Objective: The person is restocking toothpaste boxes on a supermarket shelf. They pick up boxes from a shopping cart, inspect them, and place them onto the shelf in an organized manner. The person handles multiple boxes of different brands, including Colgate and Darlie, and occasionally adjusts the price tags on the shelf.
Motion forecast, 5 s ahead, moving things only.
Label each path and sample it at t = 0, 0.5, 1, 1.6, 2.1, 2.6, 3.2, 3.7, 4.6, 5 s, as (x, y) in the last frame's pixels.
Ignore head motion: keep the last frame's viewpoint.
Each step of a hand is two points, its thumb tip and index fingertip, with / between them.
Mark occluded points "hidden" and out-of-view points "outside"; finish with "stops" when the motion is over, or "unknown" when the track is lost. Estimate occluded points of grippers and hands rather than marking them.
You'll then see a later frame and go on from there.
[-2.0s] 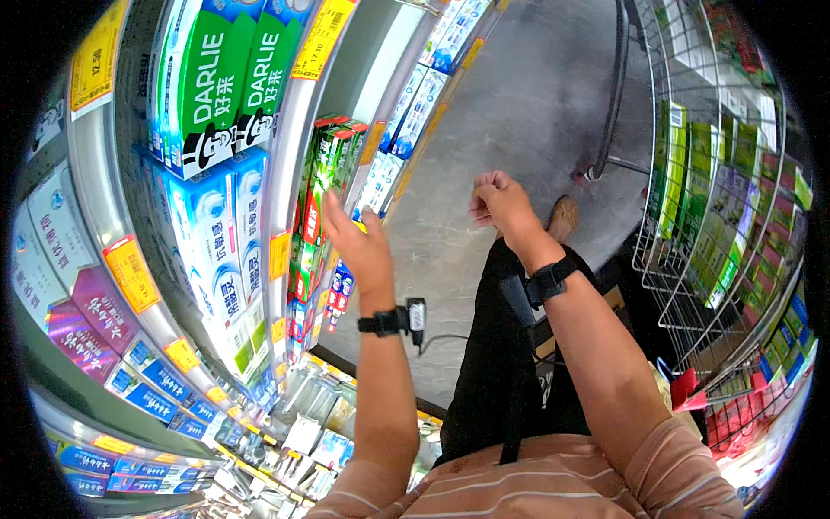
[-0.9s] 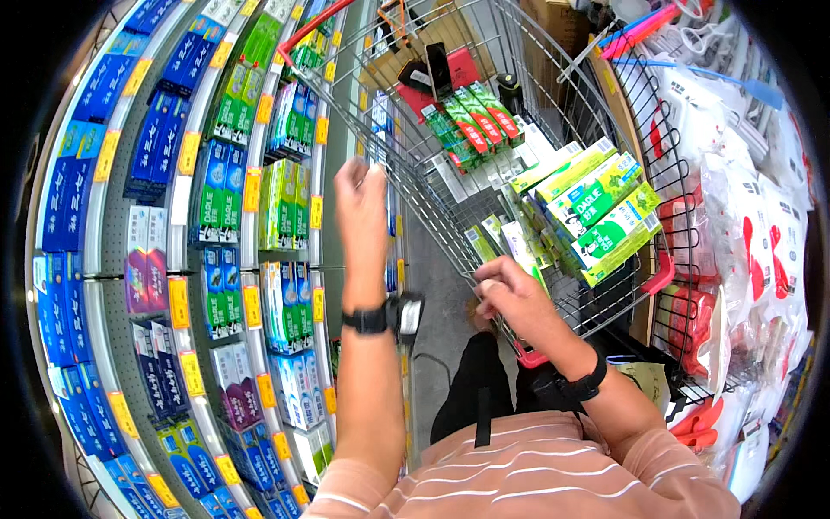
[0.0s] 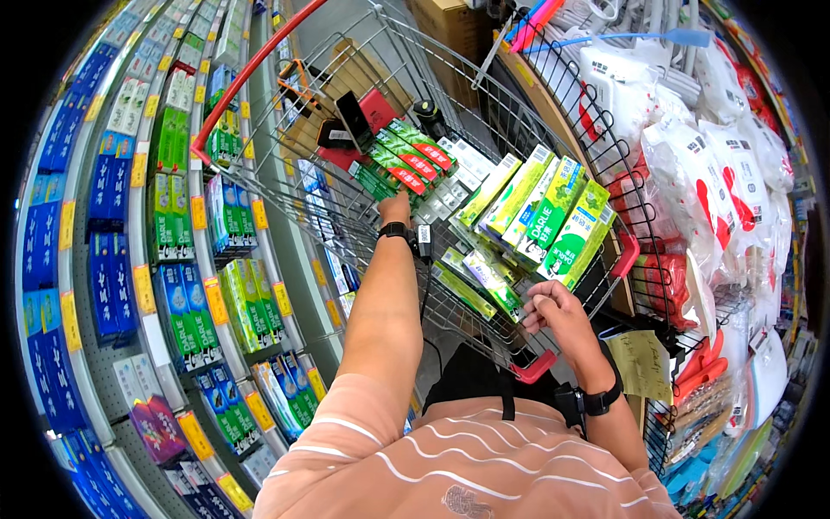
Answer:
green and red Colgate toothpaste box: (373, 184) (381, 226) (503, 363) (487, 390) (472, 411) (451, 434) (421, 448) (401, 443) (412, 416) (416, 409)
left hand: (398, 194)/(401, 204) (379, 264)/(396, 252) (466, 423)/(478, 387) (416, 430)/(438, 405) (402, 463)/(432, 424) (398, 480)/(437, 453) (384, 489)/(411, 469) (369, 477)/(389, 457) (387, 453)/(404, 435) (393, 444)/(413, 427)
right hand: (538, 299)/(530, 295) (520, 289)/(508, 281) (551, 286)/(517, 274) (540, 328)/(518, 335) (509, 351)/(497, 358) (464, 383)/(471, 390) (411, 407)/(429, 415) (390, 413)/(402, 419) (398, 381)/(410, 393) (397, 376)/(412, 387)

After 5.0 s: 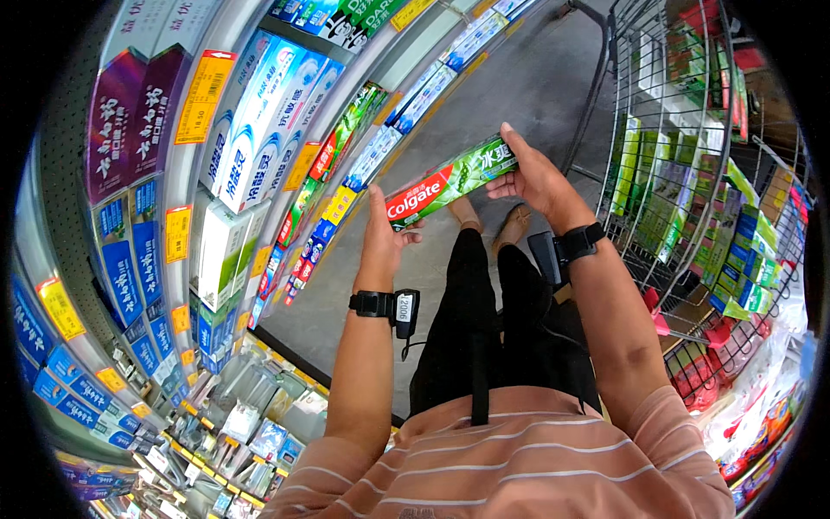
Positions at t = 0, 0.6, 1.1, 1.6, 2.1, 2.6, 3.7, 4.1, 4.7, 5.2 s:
green and red Colgate toothpaste box: (450, 182) (385, 161) (370, 137) (372, 129) (374, 127) (382, 130) (398, 127) (401, 127) (389, 115) (380, 107)
left hand: (371, 188)/(411, 194) (337, 199)/(346, 193) (332, 187)/(332, 187) (333, 184)/(332, 184) (336, 179)/(334, 177) (341, 183)/(334, 177) (334, 168)/(317, 164) (335, 168)/(314, 164) (333, 167)/(321, 161) (325, 159)/(333, 157)
right hand: (504, 129)/(487, 158) (413, 132)/(416, 130) (386, 119)/(392, 111) (391, 110)/(391, 111) (394, 103)/(397, 104) (409, 106)/(411, 107) (427, 105)/(425, 104) (431, 104)/(429, 103) (418, 91)/(418, 91) (404, 81)/(403, 83)

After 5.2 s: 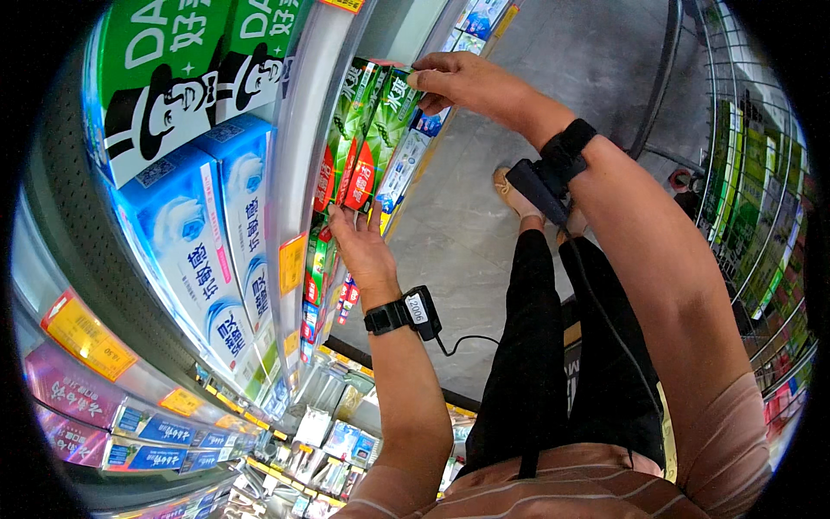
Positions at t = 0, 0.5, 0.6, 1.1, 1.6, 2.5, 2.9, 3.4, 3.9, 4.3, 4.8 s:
green and red Colgate toothpaste box: (379, 138) (365, 130) (367, 129) (365, 126) (369, 129) (369, 129) (369, 129) (369, 129) hidden hidden hidden
left hand: (330, 209)/(344, 194) (319, 200)/(328, 186) (320, 197)/(327, 183) (312, 194)/(320, 181) (289, 206)/(287, 188) (331, 191)/(279, 176) (322, 184)/(293, 170) (421, 232)/(423, 221) unknown
right hand: (407, 79)/(409, 76) (389, 72)/(390, 68) (391, 69)/(390, 69) (384, 69)/(383, 63) (378, 44)/(379, 40) (316, 58)/(295, 48) (327, 55)/(308, 48) (563, 112)/(536, 93) unknown

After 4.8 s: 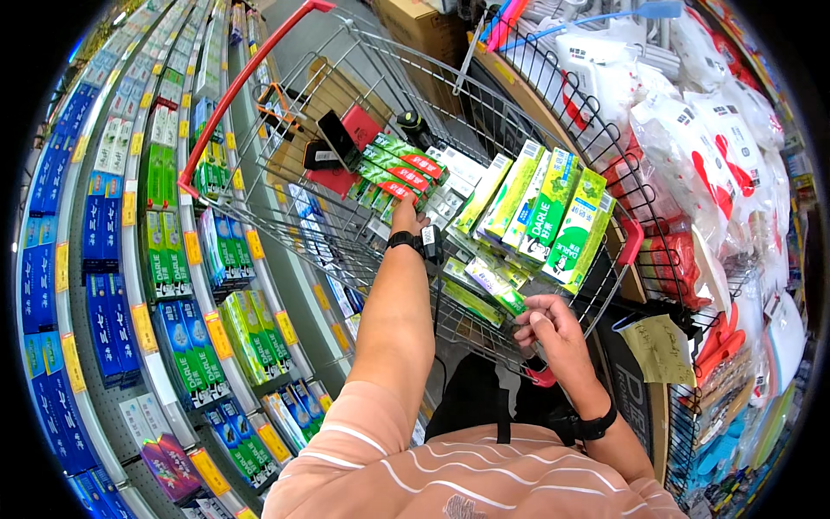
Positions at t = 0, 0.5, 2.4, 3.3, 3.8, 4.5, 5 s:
green and red Colgate toothpaste box: (388, 183) (396, 196) (434, 422) (433, 417) (432, 443) (425, 489) (419, 501)
left hand: (411, 190)/(413, 195) (396, 202)/(408, 201) (378, 484)/(390, 452) (379, 480)/(394, 451) (391, 497)/(400, 466) outside/(410, 509) outside/(404, 518)
right hand: (535, 315)/(526, 304) (524, 306)/(510, 298) unknown

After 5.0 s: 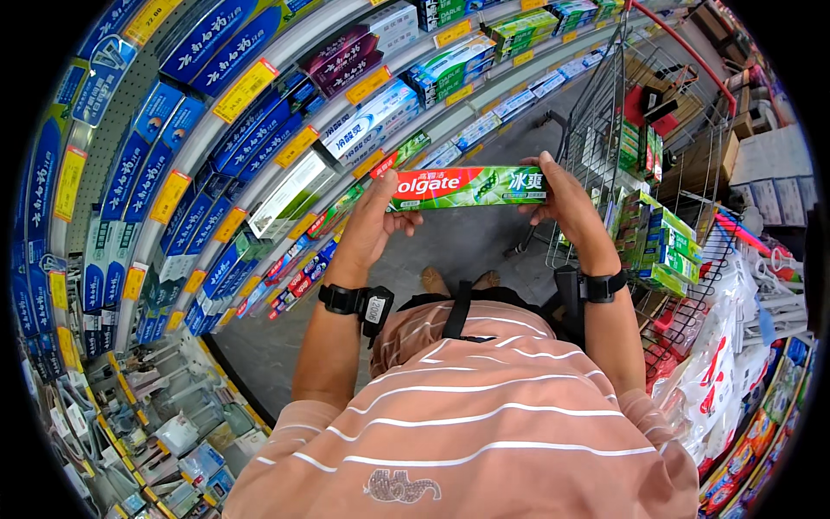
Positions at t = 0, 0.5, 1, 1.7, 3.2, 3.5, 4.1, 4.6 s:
green and red Colgate toothpaste box: (467, 187) (429, 183) (417, 184) (407, 189) (428, 202) (426, 185) (408, 158) (407, 153)
left hand: (384, 171)/(412, 178) (335, 172)/(385, 183) (331, 176)/(374, 183) (349, 200)/(350, 176) (375, 221)/(380, 208) (381, 205)/(381, 202) (372, 180)/(370, 184) (370, 178)/(369, 181)
right hand: (547, 155)/(520, 169) (515, 144)/(491, 164) (502, 143)/(482, 155) (489, 163)/(476, 154) (477, 183)/(476, 182) (458, 166)/(458, 167) (432, 151)/(429, 147) (424, 148)/(426, 137)

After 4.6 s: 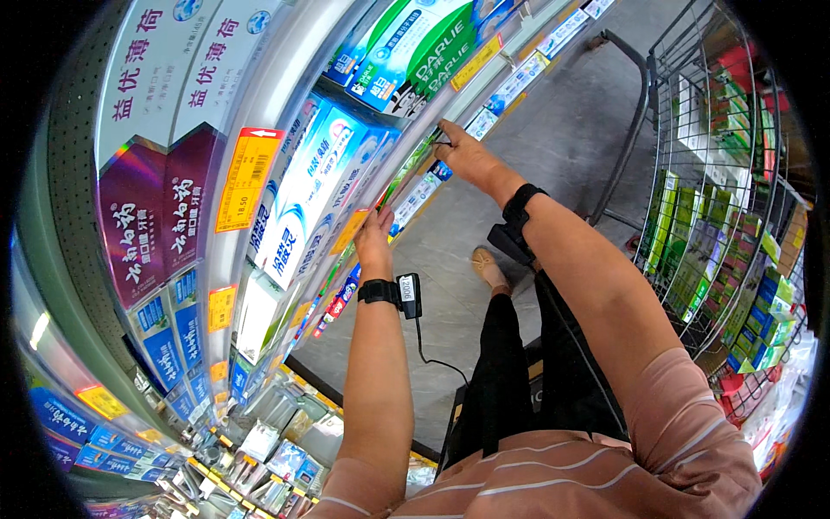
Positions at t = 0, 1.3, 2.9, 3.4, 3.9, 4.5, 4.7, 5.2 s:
green and red Colgate toothpaste box: (767, 145) (767, 145) (767, 145) (767, 145) (767, 145) (743, 133) (740, 131) (772, 167)
left hand: (369, 206)/(371, 204) (622, 454)/(633, 451) (478, 396)/(485, 356) (487, 371)/(494, 341) (559, 334)/(551, 305) (558, 327)/(546, 310) (568, 326)/(552, 308) (572, 338)/(565, 312)
right hand: (436, 148)/(436, 121) (660, 387)/(649, 362) unknown

